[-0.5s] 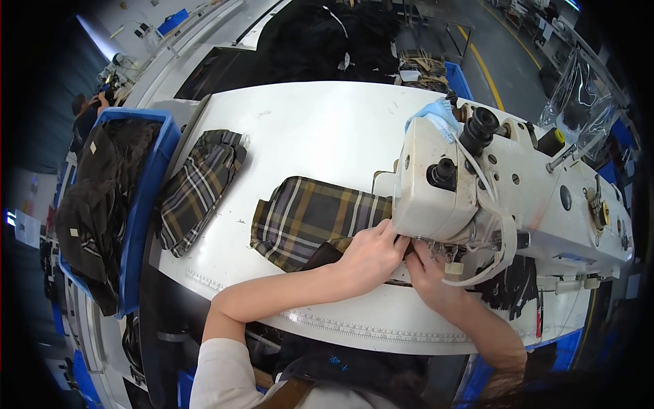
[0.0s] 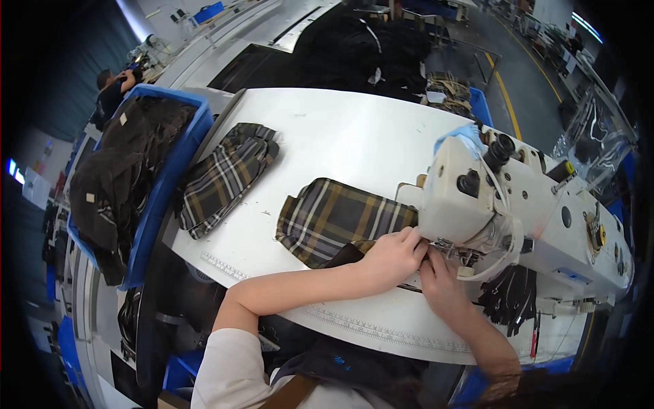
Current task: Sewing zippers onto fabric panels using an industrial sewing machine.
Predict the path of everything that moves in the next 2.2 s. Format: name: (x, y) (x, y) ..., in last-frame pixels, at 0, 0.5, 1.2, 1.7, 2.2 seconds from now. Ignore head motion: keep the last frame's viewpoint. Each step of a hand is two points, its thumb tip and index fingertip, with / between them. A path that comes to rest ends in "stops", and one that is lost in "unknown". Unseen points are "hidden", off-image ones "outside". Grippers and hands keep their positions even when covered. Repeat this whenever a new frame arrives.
plaid fabric panel: (344, 222) (350, 211) (344, 253) (362, 215) (365, 209)
left hand: (409, 260)/(415, 248) (346, 245)/(373, 252) (353, 278)/(362, 256) (395, 256)/(402, 245) (386, 260)/(383, 254)
right hand: (423, 271)/(422, 263) (424, 277)/(416, 256) (413, 281)/(420, 283) (418, 283)/(421, 276) (414, 284)/(415, 265)

